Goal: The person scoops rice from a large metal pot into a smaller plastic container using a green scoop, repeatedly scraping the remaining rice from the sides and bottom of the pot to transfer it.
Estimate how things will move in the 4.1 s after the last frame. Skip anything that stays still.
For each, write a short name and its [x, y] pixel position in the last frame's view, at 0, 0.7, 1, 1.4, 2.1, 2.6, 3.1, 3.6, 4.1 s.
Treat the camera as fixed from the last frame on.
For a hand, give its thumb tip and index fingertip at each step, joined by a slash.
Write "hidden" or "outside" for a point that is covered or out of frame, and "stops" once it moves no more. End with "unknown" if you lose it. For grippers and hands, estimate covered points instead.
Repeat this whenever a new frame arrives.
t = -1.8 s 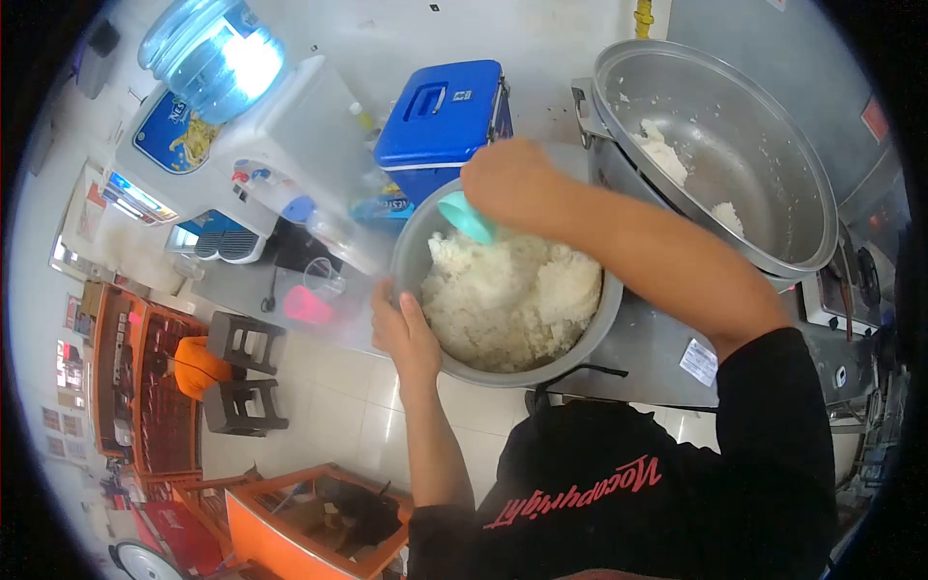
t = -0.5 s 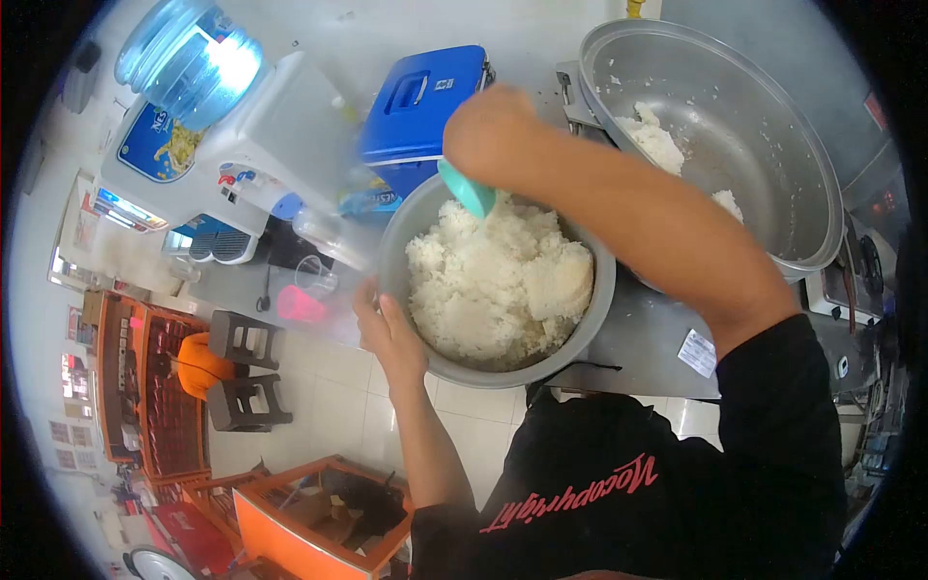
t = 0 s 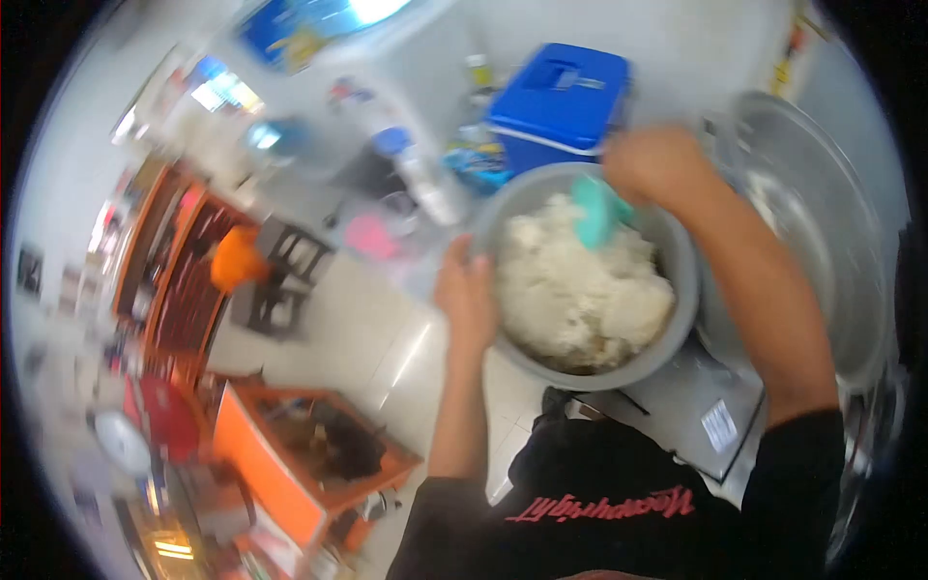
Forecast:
green plastic scoop: [596, 210] [589, 222] [766, 118] [812, 230] [755, 238] [772, 244] [816, 234] [755, 208] [658, 314]
right hand: [632, 186]/[636, 188] [606, 190]/[609, 188] [834, 141]/[844, 159] [831, 261]/[828, 255] [763, 246]/[773, 258] [778, 250]/[787, 269] [823, 237]/[829, 260] [770, 198]/[779, 243] [650, 298]/[649, 318]

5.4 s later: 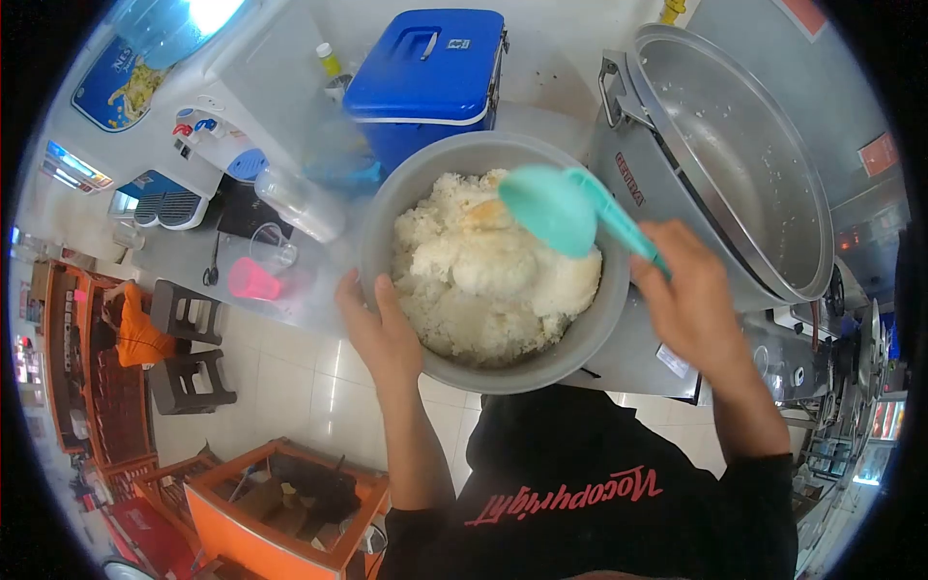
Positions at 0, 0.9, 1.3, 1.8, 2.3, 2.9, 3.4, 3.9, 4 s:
green plastic scoop: [560, 207] [584, 255] [765, 146] [684, 105] [669, 122] [694, 107] [740, 115] [670, 117] [656, 156]
left hand: [379, 279]/[353, 270] [379, 287]/[363, 279] [382, 286]/[370, 277] [387, 284]/[370, 279] [384, 284]/[372, 280] [383, 286]/[374, 280] [383, 287]/[373, 280] [374, 286]/[365, 280] [375, 286]/[365, 282]
right hand: [640, 259]/[644, 240] [664, 262]/[675, 263] [798, 167]/[795, 165] [702, 127]/[696, 124] [707, 128]/[704, 123] [719, 127]/[714, 119] [762, 131]/[757, 126] [703, 136]/[699, 132] [702, 153]/[696, 145]

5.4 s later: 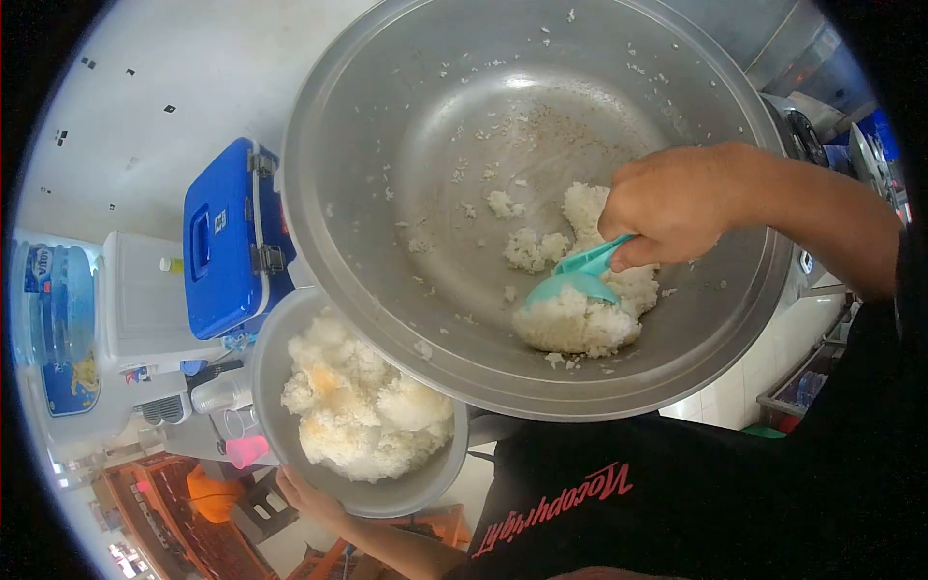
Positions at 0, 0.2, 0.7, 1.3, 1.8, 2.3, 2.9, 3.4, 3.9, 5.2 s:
green plastic scoop: [574, 280] [596, 257] [539, 156] [334, 446] [394, 464] [328, 401] [532, 112] [656, 203] [501, 262] [306, 260]
right hand: [625, 269]/[648, 241] [623, 257]/[655, 243] [586, 167]/[637, 197] [396, 450]/[377, 432] [432, 447]/[442, 433] [369, 398]/[368, 385] [613, 69]/[639, 60] [687, 165]/[690, 162] [559, 264]/[588, 257] [279, 244]/[396, 247]

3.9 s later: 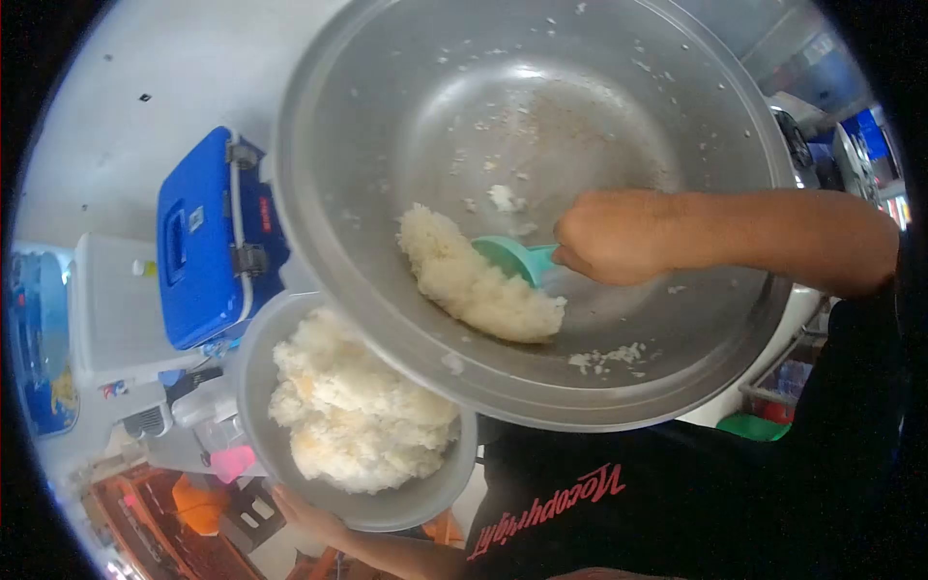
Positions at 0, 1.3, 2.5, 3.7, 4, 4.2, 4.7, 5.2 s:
green plastic scoop: [510, 261] [346, 272] [271, 296] [426, 154] [511, 231] [505, 171] [469, 155] [452, 234]
right hand: [573, 263]/[601, 256] [312, 250]/[499, 259] [514, 236]/[603, 147] [486, 141]/[469, 133] [563, 181]/[542, 171] [560, 155]/[546, 139] [531, 145]/[516, 123] [505, 194]/[488, 177]

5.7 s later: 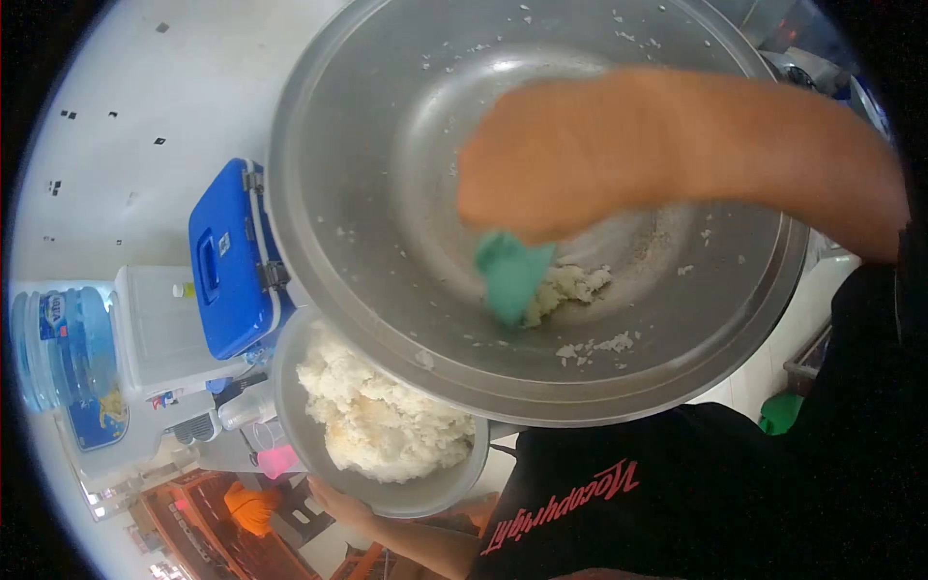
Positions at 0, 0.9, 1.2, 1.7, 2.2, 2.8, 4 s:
green plastic scoop: [513, 274] [617, 259] [524, 268] [497, 272] [570, 287] [324, 469] [599, 276]
right hand: [531, 207]/[527, 199] [697, 226]/[697, 222] [628, 261]/[619, 256] [562, 235]/[574, 219] [640, 236]/[658, 200] [397, 442]/[362, 425] [652, 224]/[659, 200]

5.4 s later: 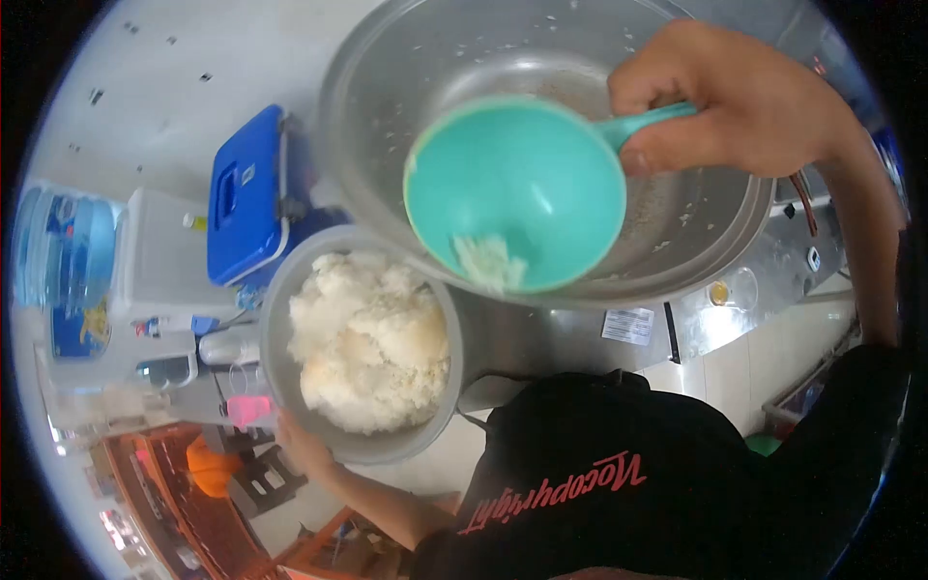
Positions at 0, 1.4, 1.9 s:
green plastic scoop: [525, 188] [428, 362] [541, 321]
left hand: [284, 411]/[280, 406] [283, 408]/[297, 405] [294, 430]/[295, 416]
right hand: [644, 179]/[676, 156] [491, 392]/[495, 361] [577, 346]/[579, 324]

